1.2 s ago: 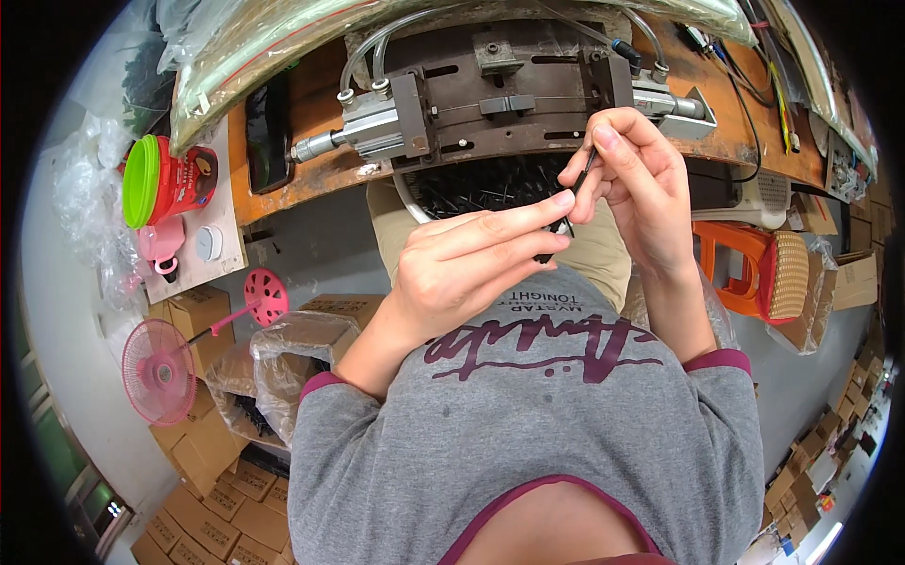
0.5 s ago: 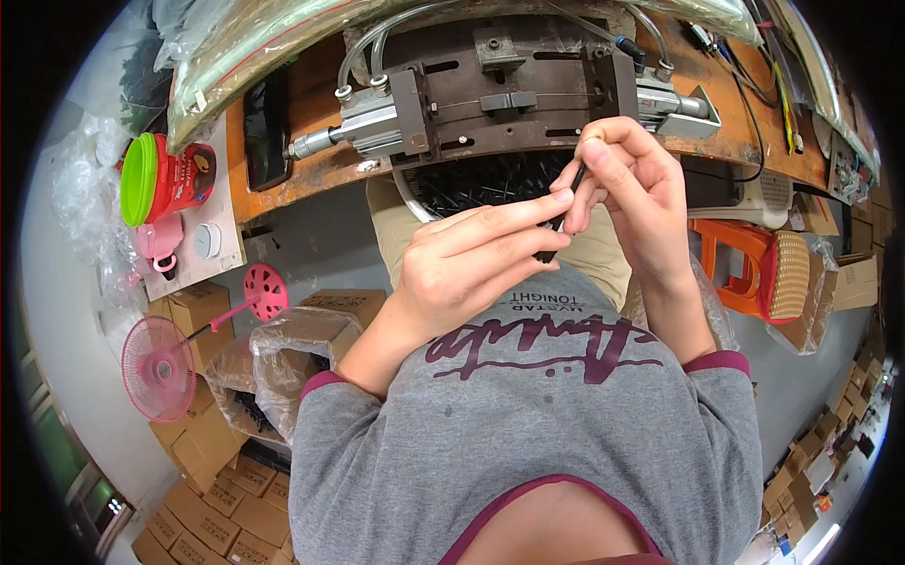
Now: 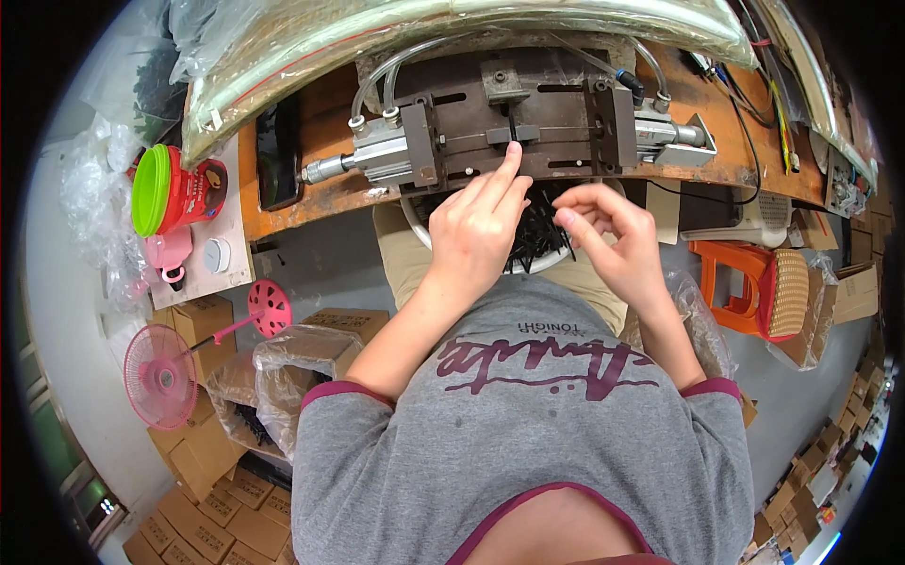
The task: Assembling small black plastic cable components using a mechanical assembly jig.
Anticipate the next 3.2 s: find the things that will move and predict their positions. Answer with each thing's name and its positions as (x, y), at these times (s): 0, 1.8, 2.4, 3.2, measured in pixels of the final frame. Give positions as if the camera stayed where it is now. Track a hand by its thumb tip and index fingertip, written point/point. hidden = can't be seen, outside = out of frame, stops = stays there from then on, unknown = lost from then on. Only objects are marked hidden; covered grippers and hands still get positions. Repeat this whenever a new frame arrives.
left hand: (520, 205)/(522, 182) (528, 249)/(536, 223) unknown
right hand: (561, 217)/(560, 206) (579, 226)/(590, 231) (531, 307)/(538, 288) (514, 306)/(517, 288)

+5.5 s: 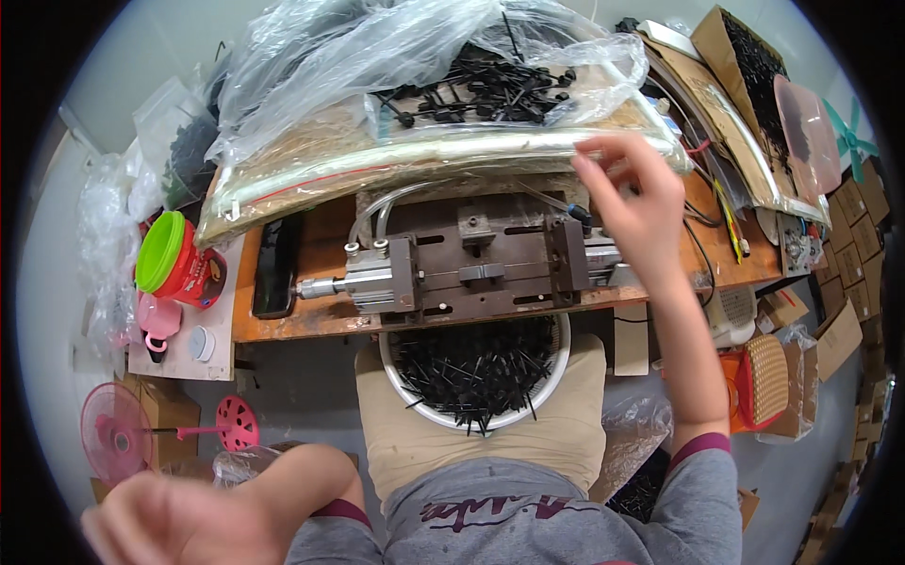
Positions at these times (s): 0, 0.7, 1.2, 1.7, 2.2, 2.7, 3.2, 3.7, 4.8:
bunch of black plastic stems: hidden (534, 77) (505, 282) (605, 298) (579, 306) (562, 310) (609, 278) hidden hidden
black plastic stem with knob: hidden hidden hidden hidden (567, 327) (531, 341) (490, 268) (484, 268) hidden
black plastic stem with knob: hidden hidden hidden hidden hidden hidden hidden (570, 291) (492, 259)
right hand: (581, 160)/(583, 149) (541, 81)/(535, 66) (522, 274)/(507, 237) (575, 264)/(567, 243) (567, 286)/(570, 270) (545, 301)/(544, 274) (594, 274)/(589, 247) (568, 276)/(565, 276) (471, 109)/(472, 88)

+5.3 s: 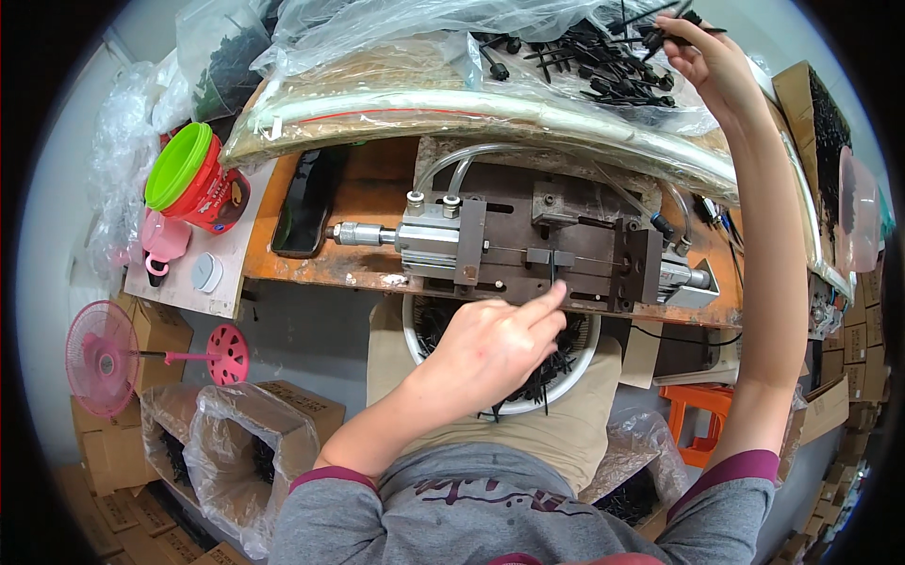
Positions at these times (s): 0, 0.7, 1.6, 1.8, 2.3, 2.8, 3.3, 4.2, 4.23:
bunch of black plastic stems: (667, 28) (618, 262) (660, 325) (659, 332) (601, 319) (656, 333) (636, 339) (680, 315) (682, 311)
black plastic stem with knob: hidden hidden (555, 250) (553, 250) (550, 273) hidden hidden hidden hidden
black plastic stem with knob: hidden hidden hidden hidden hidden (554, 252) (550, 279) hidden hidden
left hand: (548, 352)/(553, 324) (559, 327)/(582, 292) (537, 321)/(548, 299) (540, 318)/(549, 301) (585, 368)/(598, 321) (544, 322)/(548, 302) (578, 393)/(591, 358) (543, 318)/(547, 299) (544, 318)/(547, 299)
right hand: (665, 21)/(658, 23) (600, 255)/(589, 255) (644, 335)/(684, 319) (636, 337)/(672, 322) (589, 347)/(599, 330) (637, 329)/(652, 313) (626, 324)/(651, 306) (692, 334)/(691, 289) (686, 336)/(692, 294)

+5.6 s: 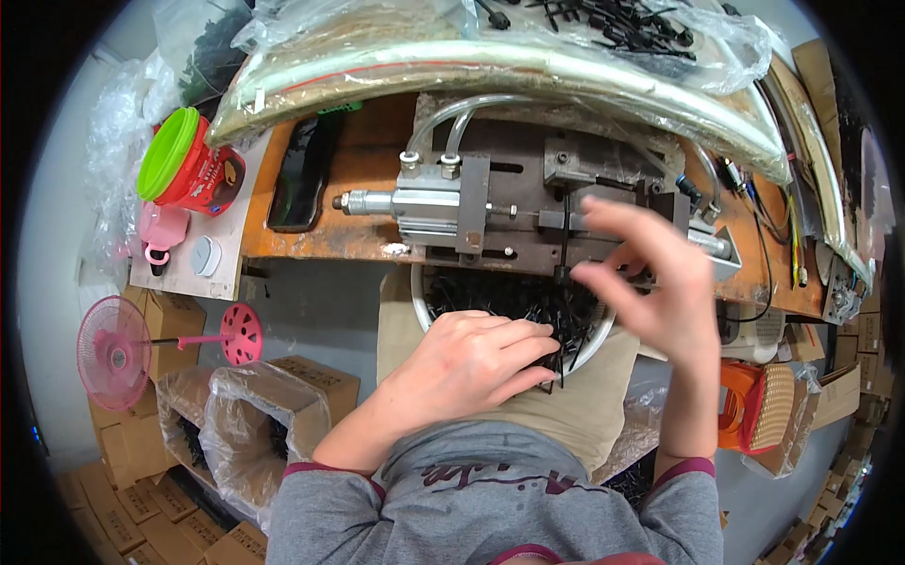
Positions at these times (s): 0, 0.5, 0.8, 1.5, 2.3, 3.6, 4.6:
bunch of black plastic stems: hidden hidden (610, 32) (563, 31) outside (659, 190) (640, 256)
left hand: (545, 378)/(549, 347) (544, 393)/(555, 364) (545, 402)/(557, 374) (544, 412)/(556, 387) (536, 410)/(549, 383) (575, 244)/(575, 186) (572, 294)/(573, 246)
right hand: (589, 265)/(596, 224) (668, 74)/(631, 18) (635, 53)/(597, 15) (595, 40)/(582, 25) outside (686, 167)/(666, 145) (673, 242)/(664, 212)

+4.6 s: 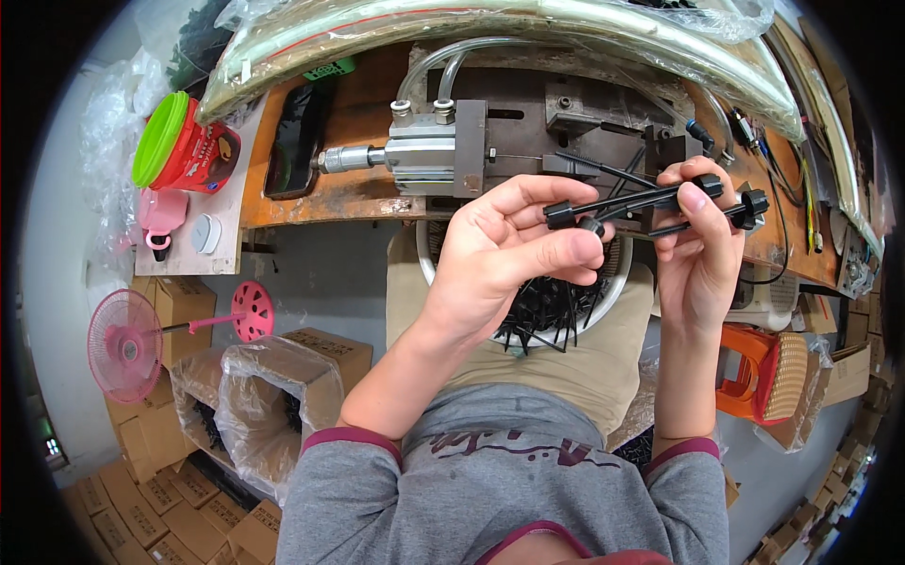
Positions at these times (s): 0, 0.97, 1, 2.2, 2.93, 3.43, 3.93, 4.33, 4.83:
bunch of black plastic stems: (653, 201) (696, 225) (696, 225) (722, 278) (639, 182) (658, 309) (735, 296) (725, 248) (706, 247)
black plastic stem with knob: hidden hidden hidden hidden hidden (566, 211) (571, 179) (569, 160) (567, 151)
left hand: (582, 239)/(581, 191) (569, 242)/(574, 217) (569, 243)/(574, 218) (570, 242)/(573, 215) (591, 270)/(597, 214) (550, 273)/(563, 226) (558, 245)/(573, 214) (560, 239)/(568, 216) (559, 236)/(565, 214)
right hand: (688, 186)/(677, 157) (741, 223)/(729, 196) (741, 224)/(728, 197) (697, 249)/(731, 244) (618, 274)/(648, 228) (648, 283)/(688, 266) (704, 231)/(728, 228) (705, 227)/(731, 220) (690, 231)/(719, 222)

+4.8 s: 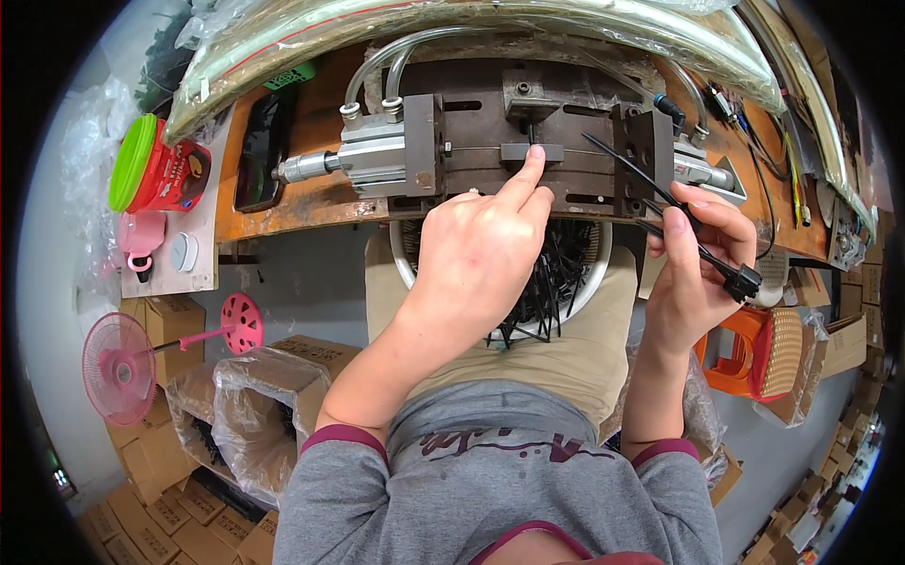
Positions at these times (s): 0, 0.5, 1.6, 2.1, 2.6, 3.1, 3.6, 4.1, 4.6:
bunch of black plastic stems: (686, 229) (677, 273) (689, 273) (660, 273) (662, 223) hidden hidden hidden hidden
black plastic stem with knob: (532, 138) (531, 159) hidden hidden hidden hidden hidden hidden hidden
black plastic stem with knob: hidden hidden (532, 142) (554, 190) hidden hidden hidden hidden hidden
black plastic stem with knob: hidden hidden hidden hidden (535, 141) (521, 215) hidden hidden hidden
left hand: (530, 228)/(534, 204) (590, 237)/(619, 199) (537, 229)/(535, 201) (558, 277)/(567, 238) (537, 229)/(540, 198) (515, 296)/(515, 263) outside/(719, 517) unknown
right hand: (667, 214)/(698, 202) (631, 244)/(665, 227) (643, 241)/(658, 226) (603, 232)/(647, 195) (613, 252)/(664, 213) (555, 233)/(557, 210) (522, 224)/(530, 214) (515, 235)/(525, 230) (480, 310)/(480, 296)

